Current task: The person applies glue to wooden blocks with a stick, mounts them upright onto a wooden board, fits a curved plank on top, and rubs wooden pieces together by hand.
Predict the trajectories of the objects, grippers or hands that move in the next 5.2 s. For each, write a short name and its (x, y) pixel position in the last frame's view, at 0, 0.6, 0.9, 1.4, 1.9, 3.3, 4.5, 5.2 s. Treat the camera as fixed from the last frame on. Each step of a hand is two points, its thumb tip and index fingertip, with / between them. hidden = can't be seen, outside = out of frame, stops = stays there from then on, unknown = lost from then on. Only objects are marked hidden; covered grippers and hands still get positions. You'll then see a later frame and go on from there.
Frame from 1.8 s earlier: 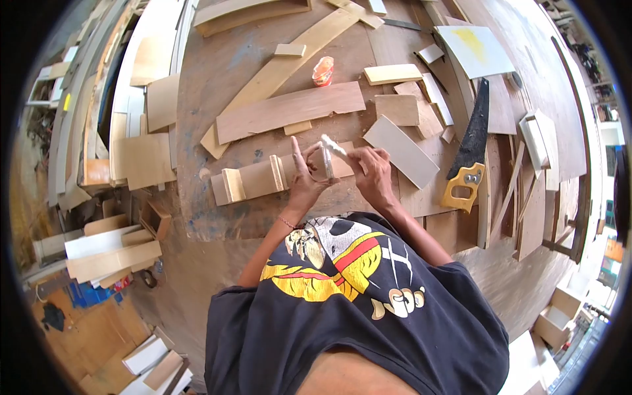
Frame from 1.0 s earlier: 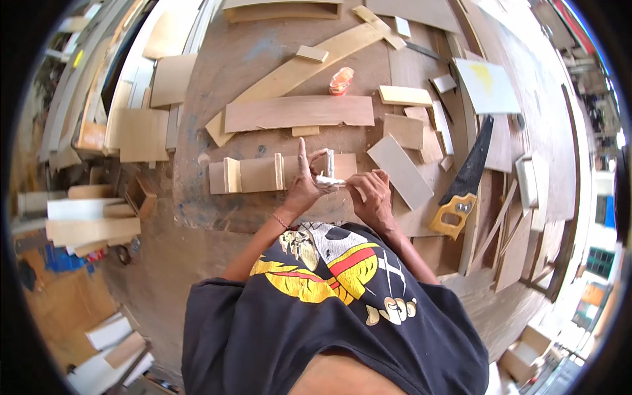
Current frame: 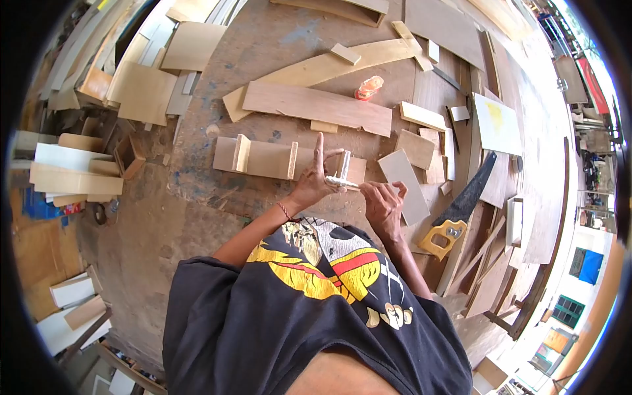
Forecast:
glue-coated wooden stick: (346, 184) (345, 185) (365, 175) (335, 175) (306, 161) (305, 160) (302, 181) (301, 174)
left hand: (347, 192)/(318, 135) (345, 193)/(318, 133) (341, 194)/(316, 136) (293, 189)/(273, 144) (294, 186)/(274, 126) stops
right hand: (368, 191)/(363, 188) (364, 191)/(364, 189) (368, 191)/(372, 190) (345, 193)/(347, 183) (312, 181)/(311, 173) (311, 185)/(310, 170) (311, 207)/(308, 190) (312, 200)/(307, 184)

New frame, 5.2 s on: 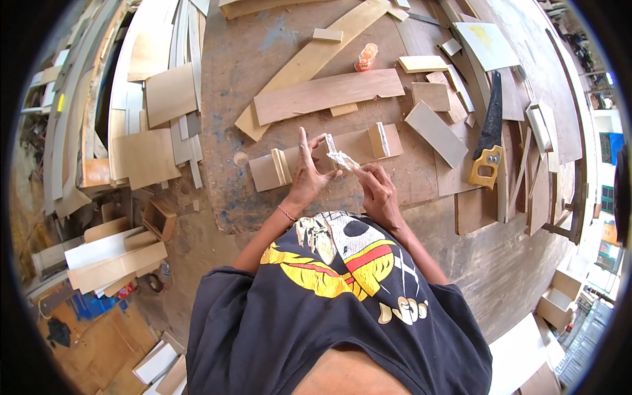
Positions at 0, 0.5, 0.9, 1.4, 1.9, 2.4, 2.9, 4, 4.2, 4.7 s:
glue-coated wooden stick: (346, 162) (349, 153) (343, 147) (355, 178) (341, 167) (361, 171) (351, 162) (355, 170) (348, 149) (348, 163)
right hand: (365, 181)/(356, 169) (365, 176)/(358, 161) (362, 168)/(353, 152) (373, 198)/(364, 185) (357, 186)/(351, 172) (377, 191)/(371, 178) (374, 183)/(363, 164) (380, 182)/(368, 168) (377, 169)/(364, 151) (376, 177)/(362, 161)

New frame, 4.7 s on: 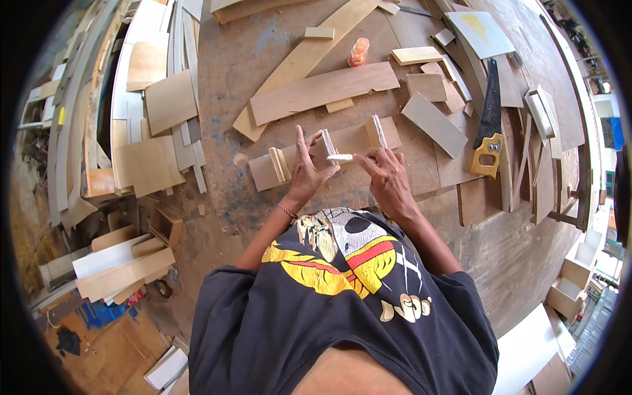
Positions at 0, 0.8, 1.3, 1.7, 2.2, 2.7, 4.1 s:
glue-coated wooden stick: (344, 158) (315, 158) (317, 163) (321, 176) (295, 170) (282, 156) (283, 153)
left hand: (338, 169)/(295, 125) (306, 207)/(292, 170) (289, 189)/(248, 147) (290, 182)/(249, 140) stops
right hand: (372, 170)/(357, 156) (340, 171)/(332, 159) (335, 183)/(331, 171) (336, 196)/(334, 184) (312, 187)/(306, 173) (299, 176)/(290, 162) (305, 178)/(291, 158)

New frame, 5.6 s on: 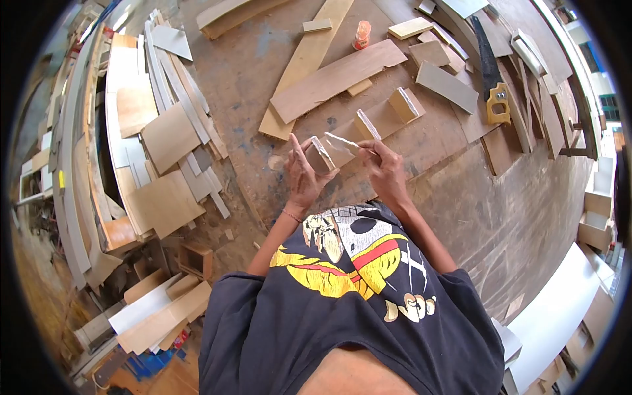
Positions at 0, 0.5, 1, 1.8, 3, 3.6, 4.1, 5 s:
glue-coated wooden stick: (344, 141) (329, 153) (337, 163) (344, 166) (329, 142) (336, 139) (339, 150) (346, 164)
right hand: (363, 154)/(360, 149) (345, 158)/(342, 151) (354, 173)/(350, 164) (364, 176)/(358, 168) (354, 155)/(342, 143) (359, 153)/(349, 142) (358, 163)/(351, 152) (367, 176)/(359, 167)

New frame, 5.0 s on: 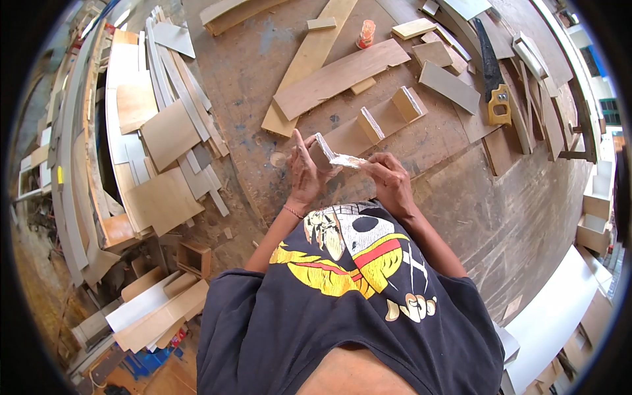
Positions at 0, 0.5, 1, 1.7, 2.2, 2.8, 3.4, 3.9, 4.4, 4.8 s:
glue-coated wooden stick: (350, 162) (331, 135) (318, 142) (338, 134) (327, 134) (352, 172) (348, 170) (355, 168) (393, 123) (383, 118)
left hand: (341, 167)/(293, 130) (339, 168)/(293, 129) (340, 168)/(293, 131) (339, 169)/(294, 130) (339, 168)/(294, 130) (340, 169)/(296, 132) (340, 170)/(295, 133) (336, 178)/(287, 142) (369, 172)/(320, 142) (381, 158)/(331, 133)
right hand: (370, 173)/(363, 165) (351, 144)/(344, 140) (340, 152)/(342, 153) (358, 153)/(346, 136) (350, 149)/(338, 133) (379, 187)/(362, 175) (372, 187)/(357, 173) (378, 184)/(370, 168) (409, 140)/(403, 130) (396, 129)/(391, 126)

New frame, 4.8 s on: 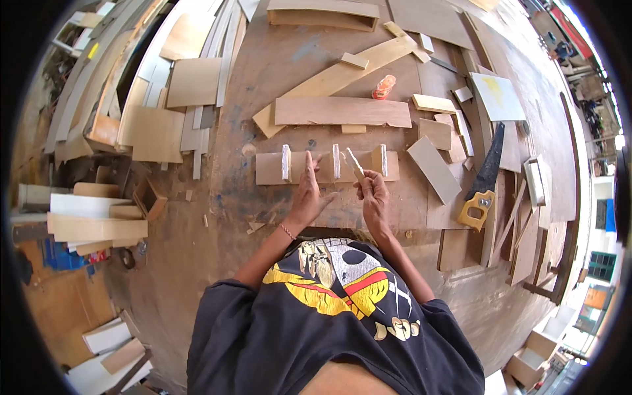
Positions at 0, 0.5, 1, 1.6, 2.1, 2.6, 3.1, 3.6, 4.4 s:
glue-coated wooden stick: (355, 164) (339, 159) (337, 162) (346, 166) (356, 169) (346, 176) (353, 171) (357, 183) (349, 174)
left hand: (337, 196)/(305, 152) (338, 181)/(310, 138) stops
right hand: (362, 178)/(359, 174) (350, 175)/(348, 165) (351, 174)/(347, 164) (360, 181)/(355, 170) (363, 182)/(363, 177) (354, 181)/(354, 184) (362, 182)/(368, 176) (361, 195)/(369, 189) (357, 186)/(363, 177)

